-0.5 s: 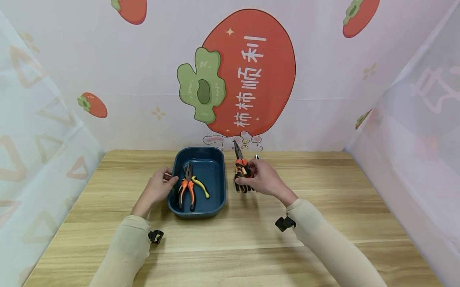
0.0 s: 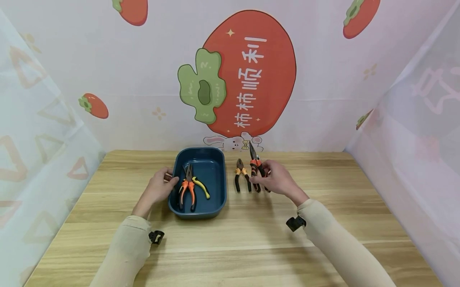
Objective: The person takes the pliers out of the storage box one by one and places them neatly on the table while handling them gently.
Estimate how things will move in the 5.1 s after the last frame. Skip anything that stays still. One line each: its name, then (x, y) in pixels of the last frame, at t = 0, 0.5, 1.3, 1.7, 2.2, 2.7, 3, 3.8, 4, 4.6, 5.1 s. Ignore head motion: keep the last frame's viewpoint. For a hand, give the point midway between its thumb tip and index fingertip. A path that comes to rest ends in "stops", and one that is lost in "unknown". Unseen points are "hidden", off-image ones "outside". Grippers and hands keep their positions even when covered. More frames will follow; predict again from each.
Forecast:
black and orange striped needle-nose pliers: (256, 163) (269, 164) (281, 168) stops
right hand: (252, 176) (266, 175) (278, 179) (279, 181) (277, 182) (277, 182) (277, 182) (274, 175) (271, 176) (258, 174) (242, 176)

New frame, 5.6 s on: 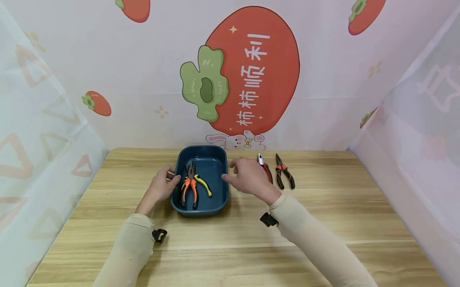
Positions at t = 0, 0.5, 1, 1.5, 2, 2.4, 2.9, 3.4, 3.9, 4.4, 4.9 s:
orange-handled long-nose pliers: (190, 182) (190, 182) (190, 182) (190, 182) (190, 182) (189, 182) (190, 182) (191, 181) (198, 171) (204, 167) (211, 164)
right hand: (222, 173) (202, 178) (192, 188) (186, 194) (183, 196) (182, 195) (182, 197) (184, 194) (194, 177) (198, 178) (207, 176)

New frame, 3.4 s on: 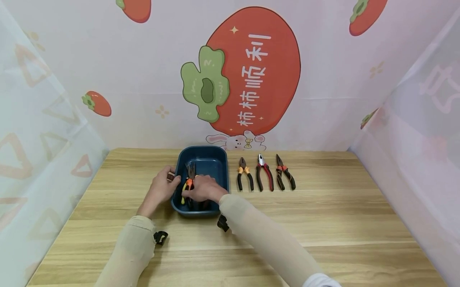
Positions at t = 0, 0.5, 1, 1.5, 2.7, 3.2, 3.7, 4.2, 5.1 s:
orange-handled long-nose pliers: (191, 182) (198, 172) (204, 168) (212, 165) (239, 162) (251, 163) (270, 162) (286, 163) (304, 167)
right hand: (184, 195) (194, 178) (199, 179) (207, 177) (234, 172) (247, 173) (266, 173) (283, 170) (302, 174)

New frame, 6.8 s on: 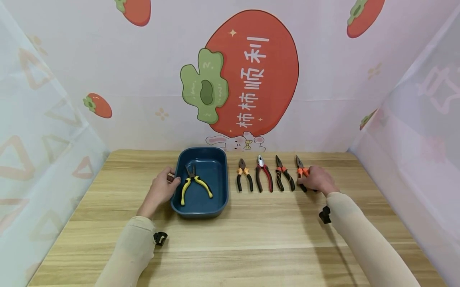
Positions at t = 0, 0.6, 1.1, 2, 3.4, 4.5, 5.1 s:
right hand: (301, 181) (302, 181) (292, 176) (253, 180) (196, 177) (181, 188) (184, 190)

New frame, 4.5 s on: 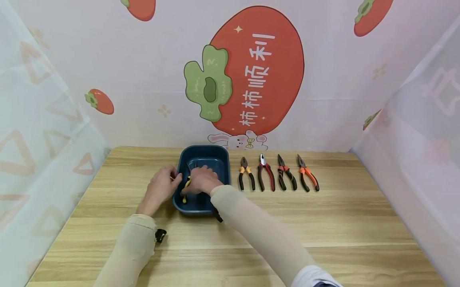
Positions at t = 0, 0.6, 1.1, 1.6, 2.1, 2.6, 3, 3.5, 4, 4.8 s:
yellow-handled pliers: (190, 178) (191, 180) (196, 177) (198, 178) (198, 171) (200, 167) (206, 165) (226, 164) (251, 164) (281, 166)
right hand: (183, 186) (186, 188) (191, 188) (193, 188) (193, 180) (196, 177) (203, 174) (222, 173) (247, 173) (276, 174)

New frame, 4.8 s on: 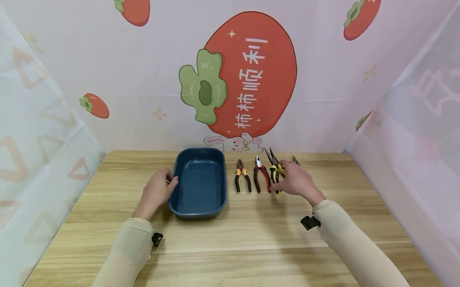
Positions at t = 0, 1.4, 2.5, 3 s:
yellow-handled pliers: (277, 167) (323, 169) stops
right hand: (271, 175) (319, 175) stops

